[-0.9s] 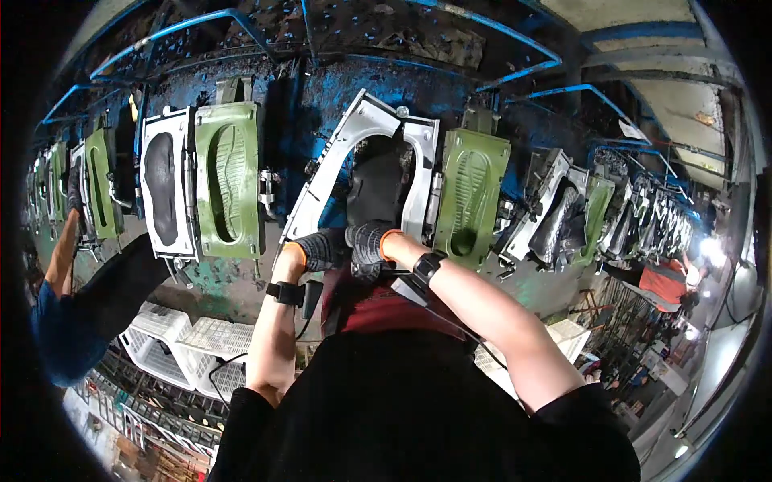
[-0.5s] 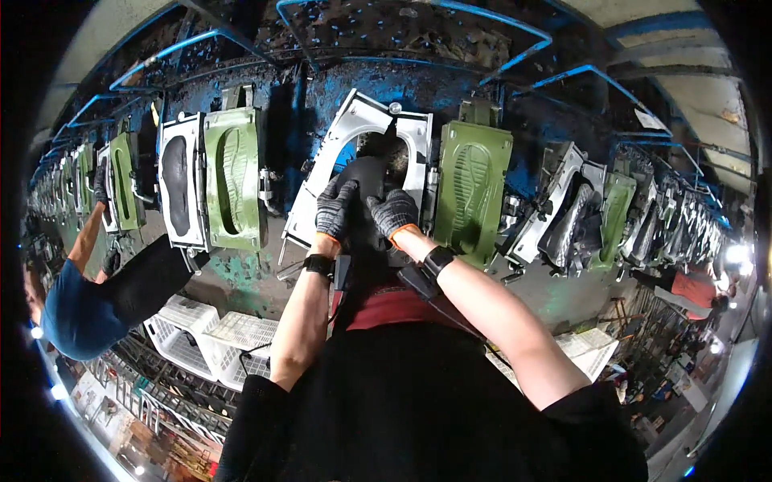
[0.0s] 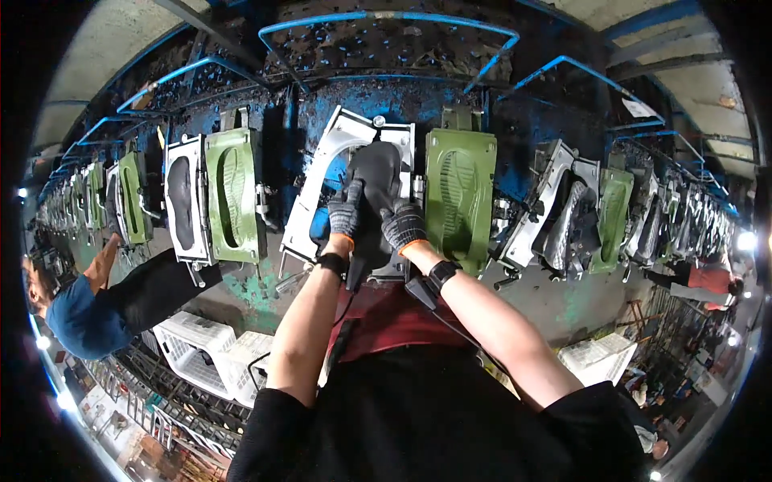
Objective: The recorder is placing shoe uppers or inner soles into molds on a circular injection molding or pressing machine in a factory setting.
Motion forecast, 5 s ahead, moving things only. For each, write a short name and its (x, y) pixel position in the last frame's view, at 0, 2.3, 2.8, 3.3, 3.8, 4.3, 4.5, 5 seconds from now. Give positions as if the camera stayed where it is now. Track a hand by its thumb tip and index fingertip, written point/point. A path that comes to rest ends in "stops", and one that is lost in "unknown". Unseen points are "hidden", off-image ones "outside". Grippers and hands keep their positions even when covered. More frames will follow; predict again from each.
black shoe upper 2: (584, 231) (584, 231) (584, 231) (586, 218) (596, 162) (544, 224) (561, 218) (562, 219)
patterned metal shoe last 2: (563, 225) (563, 225) (563, 225) (568, 213) (557, 229) (534, 236) hidden hidden
silver hinged mold frame 1: (312, 183) (349, 207) (403, 210) stops
left hand: (361, 189)/(354, 179) (324, 160)/(337, 180) (518, 244)/(526, 227) (579, 262)/(578, 250) (573, 235)/(563, 209) (524, 218)/(514, 210) (555, 202)/(541, 191) (557, 197)/(548, 187)
right hand: (379, 211)/(388, 199) (408, 301)/(378, 280) (520, 285)/(519, 281) (567, 256)/(567, 254) (581, 194)/(580, 197) (552, 212)/(551, 212) (568, 217)/(568, 217) (567, 235)/(565, 230)

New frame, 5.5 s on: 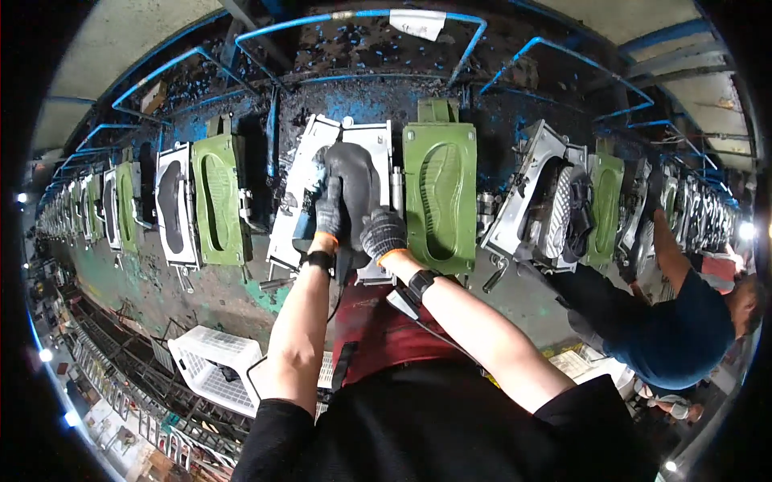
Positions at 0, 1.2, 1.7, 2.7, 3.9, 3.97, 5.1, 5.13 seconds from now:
black shoe upper 2: (353, 193) (370, 195) (366, 196) (374, 209) (366, 203) (375, 201) (363, 200) (361, 202)
silver hinged mold frame 2: (293, 196) (293, 196) (293, 196) (340, 205) (327, 213) (327, 213) (335, 206) (331, 206)
left hand: (363, 182)/(360, 173) (354, 236)/(351, 206) (382, 123)/(375, 109) (397, 143)/(385, 143) (373, 189)/(366, 161) (366, 220)/(368, 188) (373, 197)/(363, 178) (381, 195)/(371, 168)
right hand: (382, 214)/(390, 216) (364, 266)/(367, 223) (366, 264)/(368, 237) (355, 277)/(346, 276) (384, 261)/(396, 245) (388, 262)/(398, 237) (347, 304)/(358, 272) (346, 308)/(355, 276)

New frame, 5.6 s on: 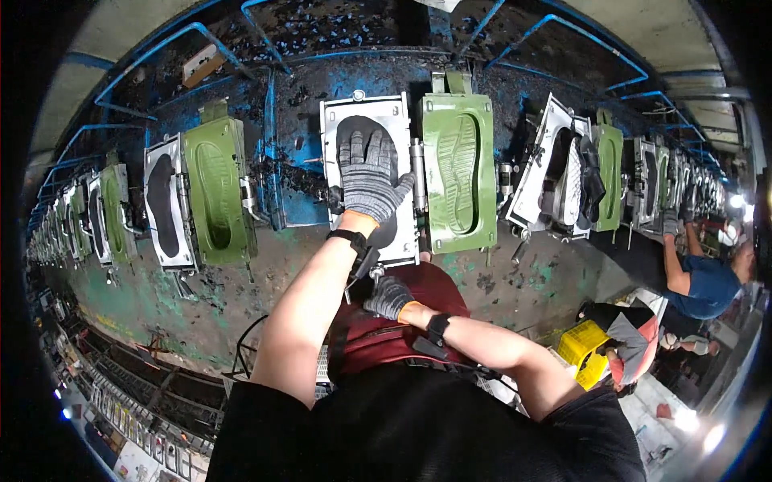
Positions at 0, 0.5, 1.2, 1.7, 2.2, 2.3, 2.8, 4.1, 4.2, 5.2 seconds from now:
black shoe upper 3: (590, 181) (590, 181) (590, 181) (596, 176) (603, 137) (546, 150) (564, 188) (584, 175) (593, 175) (590, 173)
patterned metal shoe last 3: (571, 182) (571, 182) (571, 182) (579, 177) (547, 197) (539, 217) (546, 199) hidden hidden hidden
silver hinged mold frame 2: (333, 187) (327, 189) (370, 182) stops
silver hinged mold frame 3: (533, 164) (533, 164) (533, 164) (533, 164) (533, 164) (533, 164) (533, 164) (525, 174) (543, 174) (556, 176)
left hand: (408, 180)/(382, 136) (330, 172)/(338, 175) (561, 220)/(566, 209) (583, 194)/(578, 183) (563, 189)/(539, 165) (547, 214)/(533, 191) (537, 171)/(525, 170) (539, 258)/(517, 227) (552, 247)/(529, 216) (577, 163)/(577, 142)
right hand: (368, 304)/(372, 284) (401, 287)/(390, 271) (570, 235)/(566, 236) (583, 200)/(577, 199) (573, 164)/(571, 169) (529, 191)/(525, 188) (557, 184)/(557, 184) (561, 182)/(555, 164) (565, 194)/(564, 168) (551, 241)/(564, 207)

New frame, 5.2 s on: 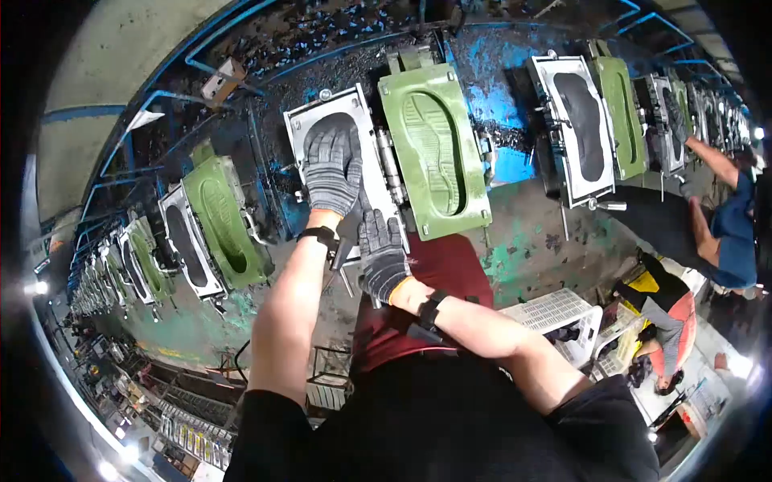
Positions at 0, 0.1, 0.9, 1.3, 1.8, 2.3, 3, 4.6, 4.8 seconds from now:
silver hinged mold frame 3: (309, 190) (309, 190) (318, 190) (302, 195) (549, 121) (549, 121) hidden hidden hidden
left hand: (361, 152)/(347, 126) (362, 161)/(347, 131) (288, 154)/(296, 151) (301, 220)/(295, 212) (395, 171)/(386, 153) (626, 263)/(621, 268) (680, 269)/(677, 271) (728, 159)/(725, 153) (734, 166)/(731, 159)
right hand: (359, 258)/(367, 213) (363, 252)/(364, 218) (393, 284)/(389, 266) (374, 274)/(365, 262) (513, 297)/(515, 291) (551, 323)/(550, 318) (643, 307)/(640, 307) (727, 153)/(725, 152) (730, 156)/(728, 157)

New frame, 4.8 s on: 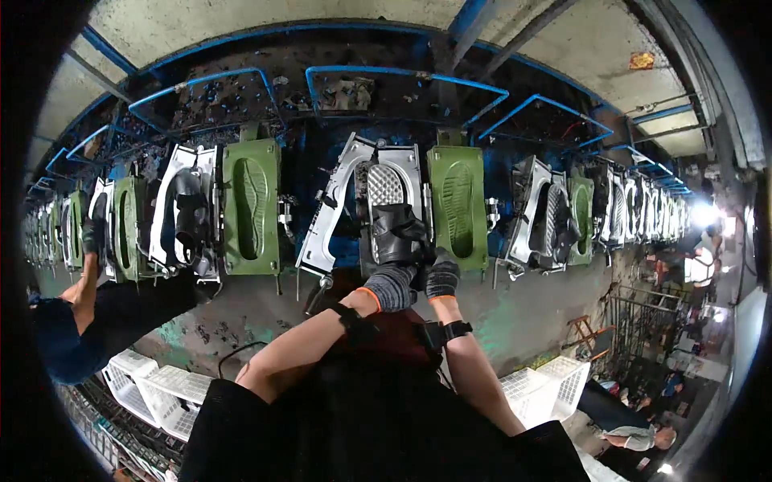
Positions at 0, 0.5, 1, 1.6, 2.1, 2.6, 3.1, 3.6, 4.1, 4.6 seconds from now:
black shoe upper 4: (399, 234) (421, 175) (366, 234) (391, 203) (384, 192) (393, 208) (392, 199) (391, 203) (398, 204) (389, 211)
patterned metal shoe last 4: (386, 202) (384, 209) (371, 237) hidden hidden hidden hidden hidden hidden hidden
silver hinged mold frame 4: (327, 207) (327, 207) (327, 207) (327, 207) (327, 207) (364, 213) (363, 212) (363, 212) (363, 212) (351, 208)
left hand: (409, 286)/(411, 263) (393, 197)/(385, 185) (360, 259)/(354, 242) (378, 173)/(375, 170) (376, 246)/(375, 233) (375, 302)/(353, 266) (390, 225)/(389, 229) (416, 211)/(413, 190) (415, 218)/(417, 194) (342, 244)/(332, 225)
right hand: (419, 254)/(426, 258) (427, 199)/(436, 206) (356, 297)/(349, 289) (408, 208)/(413, 210) (363, 212)/(361, 212) (385, 231)/(377, 204) (405, 225)/(401, 230) (383, 301)/(391, 274) (384, 311)/(390, 308) (363, 281)/(350, 295)

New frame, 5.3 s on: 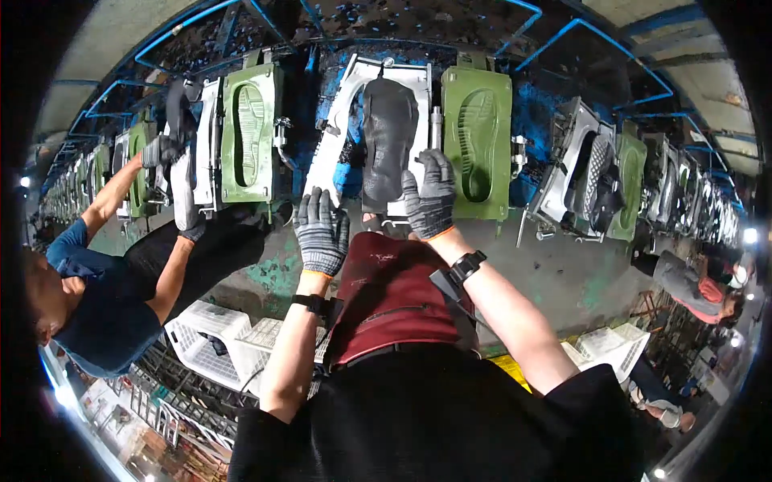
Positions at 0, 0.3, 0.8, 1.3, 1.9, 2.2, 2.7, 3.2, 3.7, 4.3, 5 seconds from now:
black shoe upper 4: (387, 140) (390, 126) (377, 138) (377, 138) (386, 128) (385, 131) (380, 134) (386, 126) (398, 121) (390, 136) (382, 141)
silver hinged mold frame 4: (329, 139) (329, 142) (321, 143) (329, 141) (327, 127) (327, 127) (327, 127) (327, 127) (327, 127) (362, 144) (346, 143)
left hand: (340, 220)/(320, 192) (302, 263)/(278, 246) (313, 221)/(298, 199) (349, 218)/(341, 189) (383, 118)/(368, 110) (377, 122)/(356, 104) (369, 121)/(356, 107) (322, 107)/(329, 106) (375, 195)/(372, 170) (379, 214)/(359, 172) (375, 167)/(370, 171)
right hand: (403, 174)/(417, 154) (367, 146)/(387, 115) (403, 137)/(427, 108) (398, 149)/(413, 136) (387, 142)/(402, 157) (389, 145)/(399, 158) (380, 156)/(393, 162) (400, 180)/(412, 182) (372, 142)/(373, 139) (399, 176)/(391, 144) (380, 208)/(387, 194)

